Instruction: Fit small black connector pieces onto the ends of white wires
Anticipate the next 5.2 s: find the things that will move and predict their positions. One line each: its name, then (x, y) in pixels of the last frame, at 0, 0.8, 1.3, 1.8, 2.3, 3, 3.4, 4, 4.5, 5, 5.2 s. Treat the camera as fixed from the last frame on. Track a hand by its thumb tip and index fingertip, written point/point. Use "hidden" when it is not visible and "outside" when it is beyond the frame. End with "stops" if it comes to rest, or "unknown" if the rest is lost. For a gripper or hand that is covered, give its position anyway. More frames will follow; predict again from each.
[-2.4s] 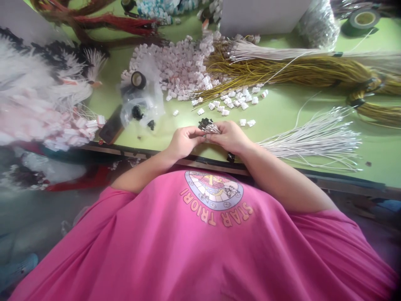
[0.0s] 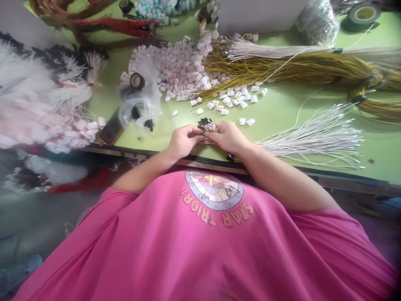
left hand: (205, 138)/(203, 135) (179, 135)/(181, 135) (203, 138)/(202, 134) (205, 137)/(205, 131) (208, 136)/(206, 134) (176, 136)/(178, 134) (178, 136)/(178, 136) (208, 140)/(201, 136) (206, 136)/(204, 132) (204, 139)/(206, 137) (206, 139)/(206, 138)
right hand: (206, 134)/(213, 140) (211, 133)/(217, 136) (211, 133)/(214, 138) (210, 133)/(214, 138) (208, 132)/(212, 138) (210, 134)/(221, 136) (211, 136)/(219, 137) (214, 138)/(215, 136) (210, 134)/(213, 139) (209, 136)/(214, 141) (208, 136)/(211, 141)

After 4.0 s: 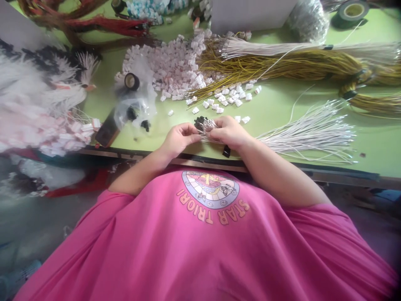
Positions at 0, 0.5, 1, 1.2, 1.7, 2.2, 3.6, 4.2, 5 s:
left hand: (204, 139)/(197, 136) (202, 135)/(200, 131) (200, 138)/(202, 136) (202, 138)/(202, 137) (202, 138)/(203, 137) (191, 135)/(194, 132) (200, 134)/(198, 130) (200, 136)/(202, 133) (185, 138)/(187, 139)
right hand: (210, 137)/(211, 135) (206, 133)/(209, 138) (204, 135)/(210, 140) (204, 135)/(207, 140) (204, 137)/(201, 139) (204, 133)/(204, 134) (206, 132)/(210, 137) (204, 134)/(203, 137) (206, 132)/(216, 133)

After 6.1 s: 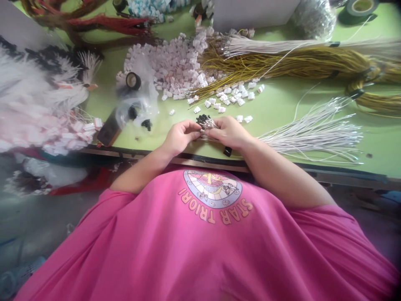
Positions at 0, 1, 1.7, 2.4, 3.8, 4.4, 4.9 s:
left hand: (202, 135)/(199, 130) (182, 141)/(181, 139) (199, 127)/(199, 128) (202, 135)/(204, 132) (190, 136)/(192, 131) (198, 132)/(198, 127) (202, 134)/(202, 131)

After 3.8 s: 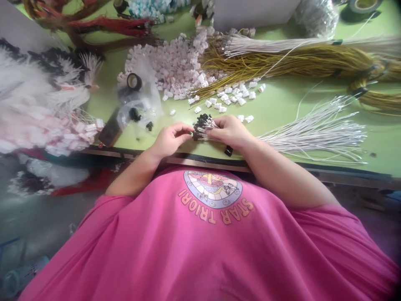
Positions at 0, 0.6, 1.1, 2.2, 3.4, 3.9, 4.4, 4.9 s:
left hand: (191, 136)/(193, 131) (199, 132)/(199, 127) (203, 134)/(203, 131) (177, 135)/(182, 134) (204, 133)/(202, 130) (206, 135)/(205, 132) (204, 136)/(206, 133) (169, 135)/(173, 132)

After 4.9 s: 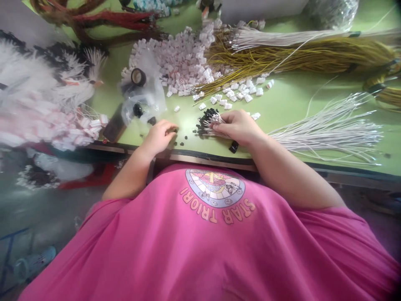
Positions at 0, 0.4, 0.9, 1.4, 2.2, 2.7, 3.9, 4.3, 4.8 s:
left hand: (173, 132)/(176, 128) (191, 134)/(192, 131) (212, 129)/(207, 128) (210, 132)/(208, 125) (214, 133)/(209, 130) (215, 135)/(210, 130) (186, 138)/(188, 138) (200, 132)/(195, 131) (208, 129)/(205, 126)
right hand: (214, 128)/(222, 131) (217, 128)/(221, 129) (217, 130)/(222, 130) (214, 132)/(217, 132) (213, 131)/(219, 133) (216, 132)/(222, 135) (214, 129)/(221, 131) (214, 130)/(220, 131) (212, 130)/(212, 135)

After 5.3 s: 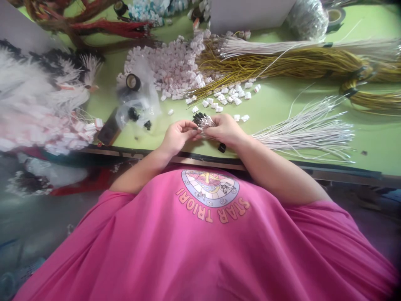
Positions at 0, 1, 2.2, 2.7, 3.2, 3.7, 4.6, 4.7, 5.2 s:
left hand: (201, 131)/(195, 128) (201, 134)/(200, 133) (175, 141)/(178, 143) (197, 130)/(196, 126) (200, 132)/(197, 128) (202, 133)/(199, 131) (169, 142)/(170, 141) (176, 142)/(176, 139) (200, 133)/(195, 129)

